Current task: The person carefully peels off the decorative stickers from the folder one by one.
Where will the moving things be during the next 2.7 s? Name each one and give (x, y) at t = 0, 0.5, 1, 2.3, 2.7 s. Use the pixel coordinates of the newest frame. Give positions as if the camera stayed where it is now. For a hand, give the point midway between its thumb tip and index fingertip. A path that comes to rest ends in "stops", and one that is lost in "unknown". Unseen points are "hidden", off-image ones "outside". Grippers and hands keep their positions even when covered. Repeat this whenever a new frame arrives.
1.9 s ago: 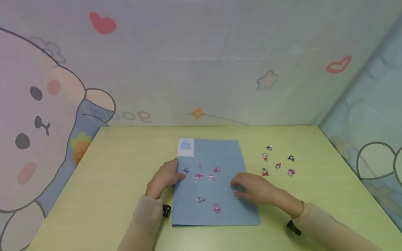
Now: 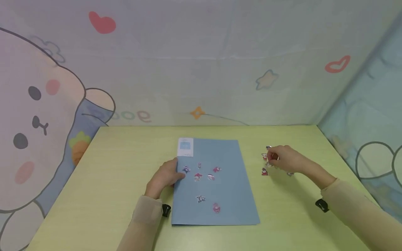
pale yellow cartoon sticker: (268, 165) (278, 155) (275, 153) hidden (276, 154)
right hand: (269, 160) (277, 151) (274, 149) (244, 148) (224, 152)

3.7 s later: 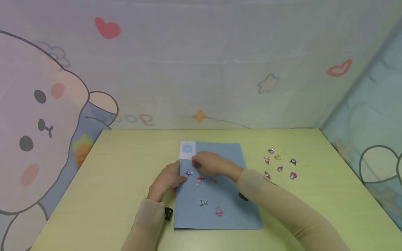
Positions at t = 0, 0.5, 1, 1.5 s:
tiny pale lilac sticker: (200, 167) (201, 168) (203, 167) (222, 163)
right hand: (202, 165) (206, 165) (209, 164) (227, 161)

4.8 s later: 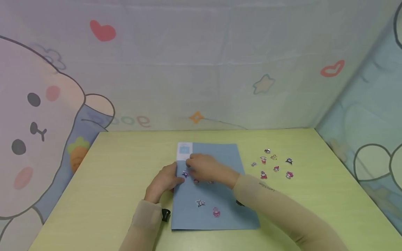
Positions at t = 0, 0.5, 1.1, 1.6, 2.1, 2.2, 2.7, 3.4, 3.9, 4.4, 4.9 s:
purple cartoon sticker: (185, 174) (184, 173) (184, 173) (188, 168) (221, 160) (233, 160) (279, 165) (302, 173) stops
right hand: (197, 167) (189, 167) (189, 167) (196, 165) (225, 158) (236, 157) (278, 159) (299, 167) (298, 168) (286, 162) (250, 167)

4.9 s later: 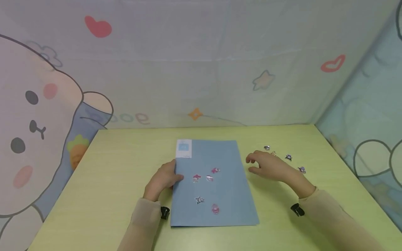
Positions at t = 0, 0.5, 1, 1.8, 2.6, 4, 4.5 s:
light pink and white sticker: (210, 178) (210, 178) (209, 178) (209, 177) (270, 171) (278, 174) (278, 175)
right hand: (250, 164) (218, 169) (212, 172) (215, 169) (269, 165) (280, 166) (264, 153)

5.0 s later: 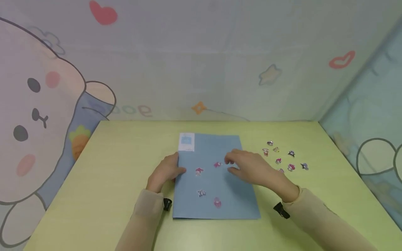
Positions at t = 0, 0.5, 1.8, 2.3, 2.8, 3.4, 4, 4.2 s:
round pink cartoon sticker: (217, 202) (217, 203) (227, 188) (260, 166) (292, 154) (300, 157) (300, 156) hidden
right hand: (232, 165) (219, 194) (230, 184) (262, 162) (291, 152) (297, 153) (298, 150) (291, 145)

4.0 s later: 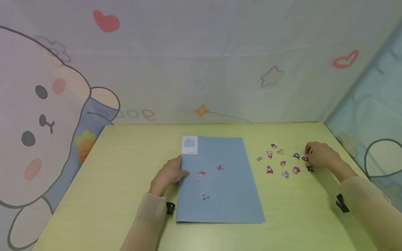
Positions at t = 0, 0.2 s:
right hand: (303, 152) (295, 147)

